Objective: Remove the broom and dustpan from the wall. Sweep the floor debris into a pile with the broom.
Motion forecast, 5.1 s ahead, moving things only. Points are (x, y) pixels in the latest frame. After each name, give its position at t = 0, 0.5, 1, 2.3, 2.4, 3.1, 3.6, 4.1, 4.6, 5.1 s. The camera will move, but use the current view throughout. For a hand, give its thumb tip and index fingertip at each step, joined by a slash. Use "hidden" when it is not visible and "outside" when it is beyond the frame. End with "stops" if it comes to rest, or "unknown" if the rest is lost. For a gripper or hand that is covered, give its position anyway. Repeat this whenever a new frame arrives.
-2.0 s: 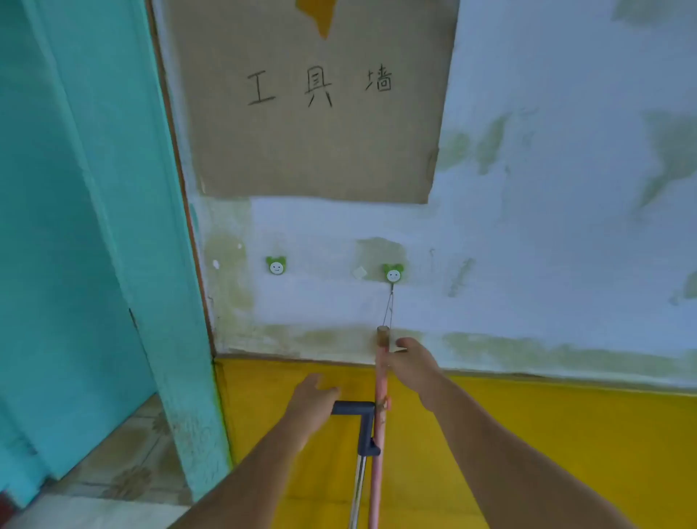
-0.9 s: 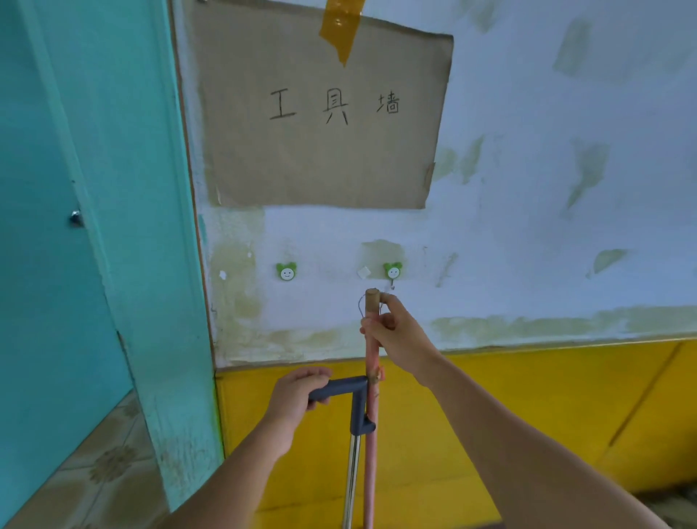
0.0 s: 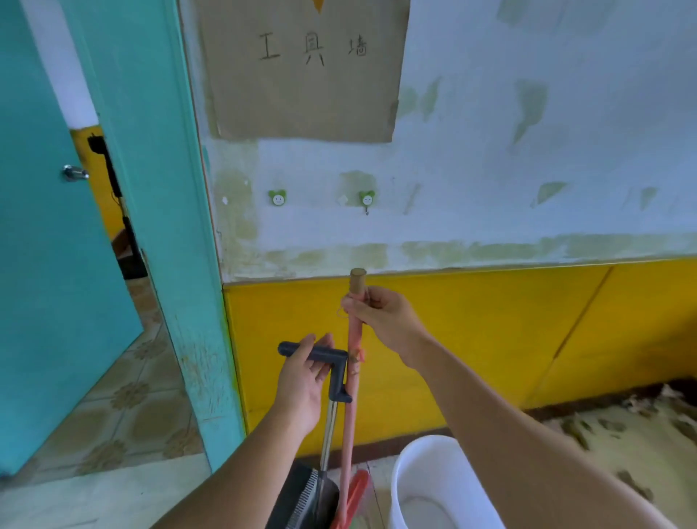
pink-handled broom with purple and green bristles: (350, 425) outside outside outside outside outside outside outside outside outside
dark gray long-handled dustpan: (310, 491) outside outside outside outside outside stops
left hand: (313, 337)/(321, 336) (368, 467)/(378, 483) outside outside outside outside outside outside outside outside
right hand: (344, 300)/(346, 311) (424, 437)/(434, 469) outside unknown

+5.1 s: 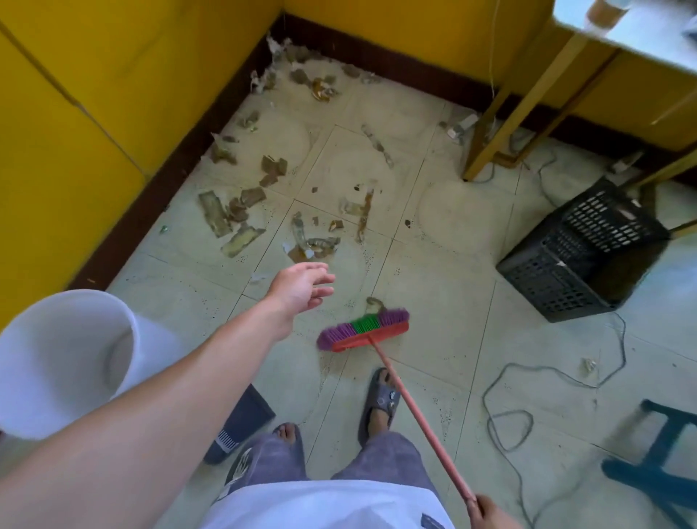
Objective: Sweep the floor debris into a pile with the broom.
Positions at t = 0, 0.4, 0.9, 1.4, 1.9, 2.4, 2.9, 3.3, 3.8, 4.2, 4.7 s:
pink-handled broom with purple and green bristles: (396, 381) (399, 262) (444, 242) (394, 131) (390, 53) (376, 37) outside outside outside outside outside
paper and cardboard debris: (278, 196) (278, 196) (278, 196) (278, 196) (278, 196) (278, 196) (278, 196) (278, 196) (278, 196) (330, 42) (339, 58)
left hand: (321, 270)/(327, 266) (379, 215)/(380, 215) (408, 147)/(409, 147) (350, 51)/(355, 53) outside outside outside outside outside outside outside
right hand: (462, 490)/(465, 503) (443, 319)/(441, 329) (508, 294)/(503, 306) (447, 162)/(446, 177) (434, 87)/(433, 100) (386, 55)/(383, 62) outside/(372, 12) outside outside outside/(364, 11) outside

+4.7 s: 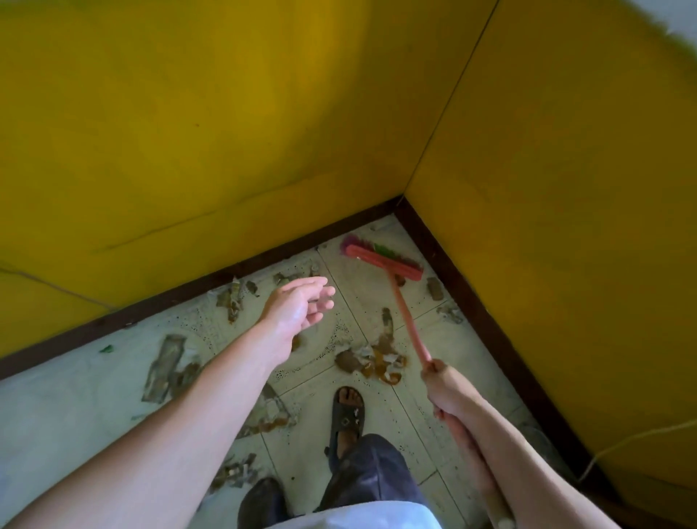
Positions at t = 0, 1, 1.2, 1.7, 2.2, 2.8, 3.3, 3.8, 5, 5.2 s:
pink-handled broom with purple and green bristles: (405, 312) (458, 335) (452, 328) (353, 423) (328, 441) (277, 374) (239, 498) (119, 474) (89, 437) (154, 419)
paper and cardboard debris: (372, 358) (372, 358) (372, 358) (333, 393) (290, 454) (232, 431) (194, 509) (154, 506) (129, 511) (129, 511)
left hand: (318, 289)/(327, 280) (366, 301)/(375, 296) (354, 304)/(364, 297) (267, 354)/(278, 345) (213, 403)/(225, 390) (130, 470)/(141, 451) outside outside outside outside
right hand: (427, 367)/(425, 367) (464, 371)/(462, 372) (442, 350)/(443, 354) (350, 480)/(351, 477) (360, 509)/(358, 501) (307, 422)/(309, 405) outside (173, 500)/(184, 479) (153, 444)/(166, 433) (215, 443)/(227, 433)

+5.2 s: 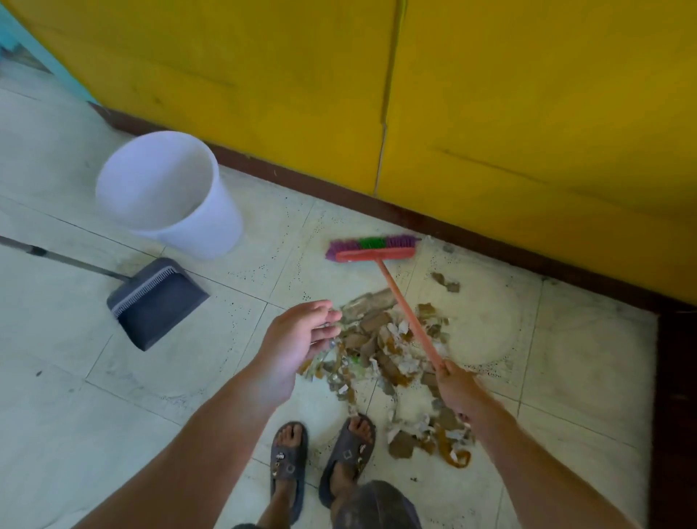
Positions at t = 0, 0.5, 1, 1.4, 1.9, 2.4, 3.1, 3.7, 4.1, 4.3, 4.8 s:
pink-handled broom with purple and green bristles: (403, 304) (472, 305) (421, 402) (488, 379) (415, 476) (328, 429) outside outside outside outside outside
paper and cardboard debris: (390, 358) (390, 358) (398, 405) (415, 424) (372, 457) (236, 519) outside (366, 449) (368, 415) stops
left hand: (325, 312)/(335, 303) (373, 318)/(380, 311) (369, 342)/(381, 335) (376, 355)/(390, 350) (356, 382)/(372, 377) (203, 414)/(223, 404) outside/(278, 524) outside outside (166, 517)/(191, 514) outside
right hand: (438, 367)/(439, 366) (482, 373)/(481, 370) (425, 493)/(428, 484) (481, 452)/(481, 447) outside outside/(335, 524) outside outside outside outside outside

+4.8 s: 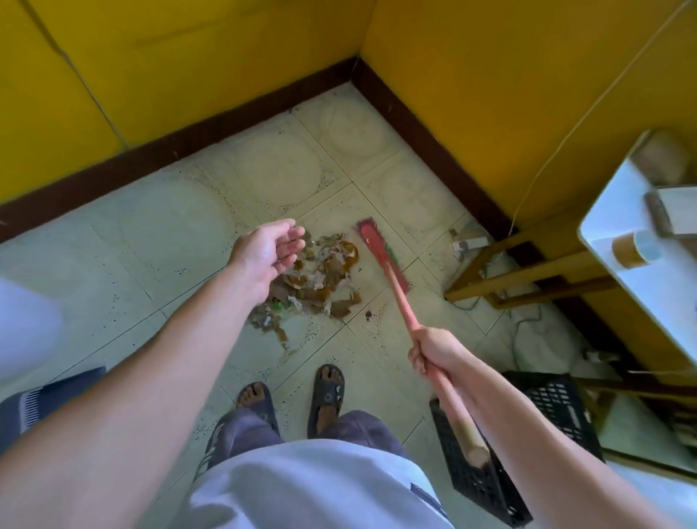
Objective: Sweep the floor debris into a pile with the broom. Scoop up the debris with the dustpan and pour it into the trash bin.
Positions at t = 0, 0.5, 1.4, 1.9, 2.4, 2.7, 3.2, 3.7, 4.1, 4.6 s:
pink-handled broom with purple and green bristles: (400, 294) (256, 317) (301, 308) (175, 358) (103, 427) outside outside outside outside (271, 304)
dark gray long-handled dustpan: (38, 404) (38, 404) (38, 404) (38, 404) (38, 404) (38, 404) outside outside outside (91, 380)
left hand: (288, 230)/(297, 223) (182, 253)/(187, 243) (207, 324)/(206, 310) outside outside outside outside outside outside (79, 241)/(56, 271)
right hand: (416, 337)/(408, 346) (319, 333)/(310, 328) (375, 311)/(367, 312) (223, 391)/(221, 408) (121, 453)/(124, 462) (31, 516)/outside outside outside outside (276, 357)/(278, 360)

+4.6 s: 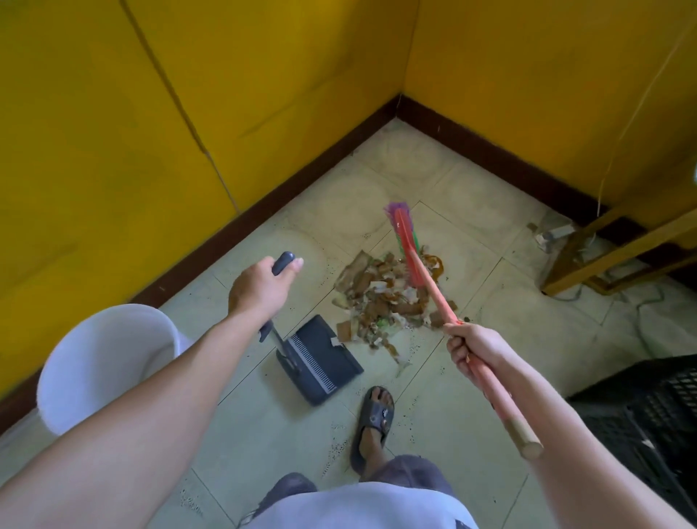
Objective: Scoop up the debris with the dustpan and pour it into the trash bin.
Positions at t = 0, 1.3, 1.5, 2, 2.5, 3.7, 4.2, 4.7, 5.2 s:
pink-handled broom with purple and green bristles: (430, 286) (421, 316) (416, 322) (405, 410) outside outside outside outside outside
dark gray long-handled dustpan: (317, 359) (383, 290) (356, 321) (239, 449) outside hidden hidden hidden hidden
paper and cardboard debris: (387, 294) (373, 293) (363, 286) (340, 306) (281, 323) outside (26, 419) (43, 424) (91, 402)
left hand: (297, 256)/(281, 281) (375, 214)/(369, 231) (340, 261)/(328, 278) (224, 367)/(213, 393) outside unknown
right hand: (444, 329)/(448, 330) (441, 370)/(434, 362) (436, 395)/(426, 383) (415, 513)/(408, 492) outside outside unknown

